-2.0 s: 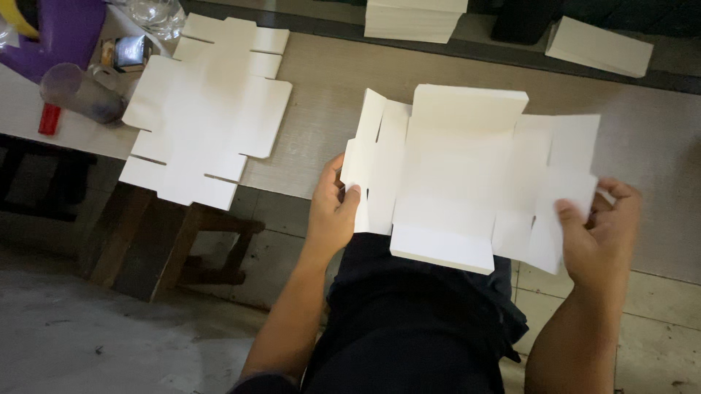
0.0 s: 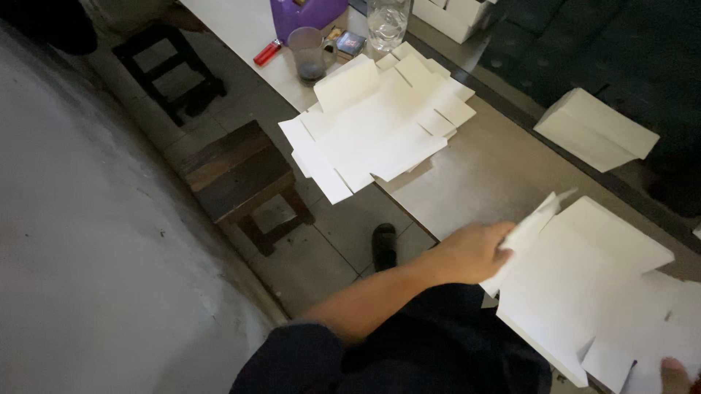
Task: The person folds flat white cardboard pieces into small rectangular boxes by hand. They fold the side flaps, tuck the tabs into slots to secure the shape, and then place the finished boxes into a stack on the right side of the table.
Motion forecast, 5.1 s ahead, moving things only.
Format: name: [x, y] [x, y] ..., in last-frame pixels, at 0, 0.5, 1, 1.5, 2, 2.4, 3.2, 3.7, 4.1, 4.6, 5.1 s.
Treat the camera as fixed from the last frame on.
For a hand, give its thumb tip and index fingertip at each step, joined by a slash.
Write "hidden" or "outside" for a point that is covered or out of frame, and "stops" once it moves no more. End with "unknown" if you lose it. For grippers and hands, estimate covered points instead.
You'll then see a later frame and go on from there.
white cardboard box blank: [586, 287] [568, 290] [565, 297] [562, 298] [568, 292] [580, 291] [591, 304] [582, 312] [598, 307] [597, 305] [578, 257]
left hand: [511, 253]/[514, 229] [498, 256]/[510, 247] [495, 269]/[490, 267] [476, 278]/[491, 272] [508, 257]/[504, 244] [529, 302]/[536, 303] [539, 316]/[542, 302] [519, 288]/[539, 245] [523, 291]/[540, 255] [530, 290]/[536, 258] [526, 262]/[552, 242]
right hand: [652, 338]/[648, 330] [607, 350]/[616, 324] [581, 374]/[606, 351] outside/[603, 361] [627, 357]/[642, 345] [593, 353]/[580, 335] [543, 333]/[552, 312] [551, 342]/[548, 316] [564, 309]/[563, 304] [526, 305]/[539, 282] [524, 288]/[525, 293]

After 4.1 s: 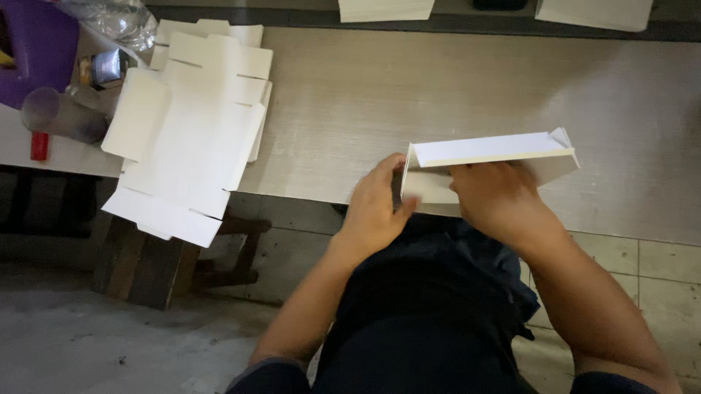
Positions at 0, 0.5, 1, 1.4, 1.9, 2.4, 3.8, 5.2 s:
white cardboard box blank: [482, 164] [478, 165] [441, 130] [437, 134] [445, 146] [446, 151] [447, 150] [452, 137]
left hand: [412, 199]/[405, 157] [418, 195]/[406, 160] [391, 178]/[398, 143] [407, 197]/[414, 188] [428, 214]/[432, 197] [435, 210]/[436, 204] [446, 232]/[443, 213] [434, 197]/[437, 191]
right hand: [461, 182]/[460, 176] [427, 206]/[424, 179] [417, 192]/[423, 193] [432, 208]/[437, 199] [459, 216]/[462, 213] [460, 219]/[468, 223] [456, 218]/[463, 203] [461, 201]/[464, 194]

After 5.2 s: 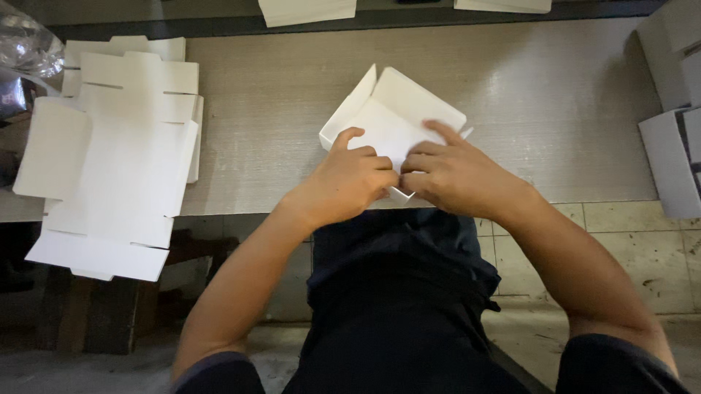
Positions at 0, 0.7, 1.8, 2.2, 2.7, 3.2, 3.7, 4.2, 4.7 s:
white cardboard box blank: [394, 131] [397, 135] [402, 141] [402, 143] [400, 138] [404, 138] [403, 141] [409, 141] [412, 142]
left hand: [386, 192]/[388, 185] [381, 198]/[383, 189] [381, 206]/[374, 188] [378, 204]/[376, 186] [378, 199]/[378, 178] [381, 199]/[381, 175] [381, 201]/[382, 176] [383, 200]/[383, 176] [387, 201]/[385, 180]
right hand: [412, 192]/[414, 185] [407, 204]/[402, 193] [416, 210]/[406, 197] [415, 209]/[405, 199] [413, 208]/[404, 195] [419, 201]/[410, 191] [416, 206]/[408, 195] [417, 211]/[413, 197] [419, 211]/[415, 200]

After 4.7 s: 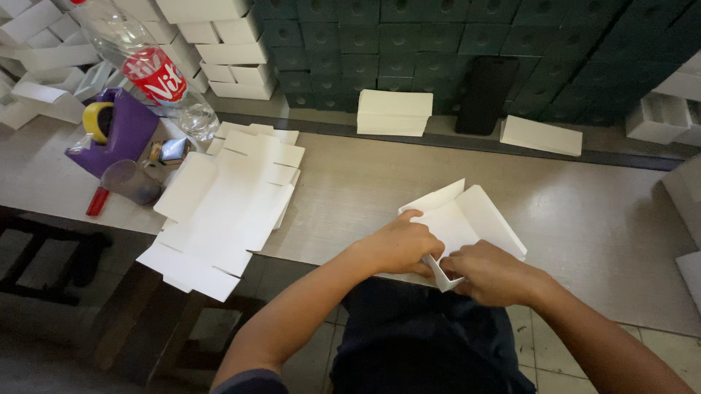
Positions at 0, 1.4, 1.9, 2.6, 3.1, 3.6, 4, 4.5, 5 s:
white cardboard box blank: [458, 232] [457, 220] [458, 220] [460, 220] [457, 211] [462, 217] [462, 238] [456, 241] [454, 245]
left hand: [430, 278]/[430, 260] [428, 262]/[436, 249] [433, 269]/[434, 260] [433, 269]/[436, 258] [439, 258]/[430, 244] [447, 249]/[437, 250] [423, 247]/[418, 243] [433, 260]/[417, 242] [425, 260]/[413, 237]
right hand: [458, 292]/[455, 282] [458, 278]/[456, 265] [458, 286]/[460, 275] [461, 288]/[457, 276] [484, 263]/[480, 254] [453, 244]/[456, 221] [454, 273]/[463, 255] [477, 264]/[511, 222] [487, 267]/[493, 230]

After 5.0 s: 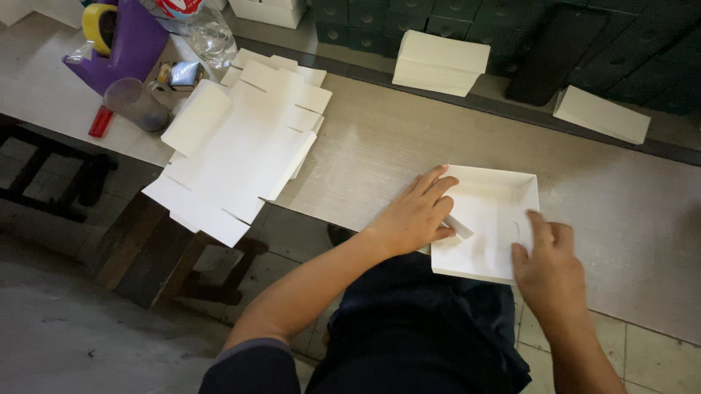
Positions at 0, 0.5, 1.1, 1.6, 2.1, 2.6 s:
left hand: [450, 234]/[443, 208] [450, 233]/[442, 209] [451, 233]/[441, 210] [452, 224]/[442, 208] [451, 205]/[466, 211] [464, 254]/[464, 251]
right hand: [516, 251]/[531, 213] [531, 274]/[521, 220] [521, 233]/[524, 218] [502, 209]/[527, 206] [514, 209]/[495, 209] [494, 250]/[485, 239]

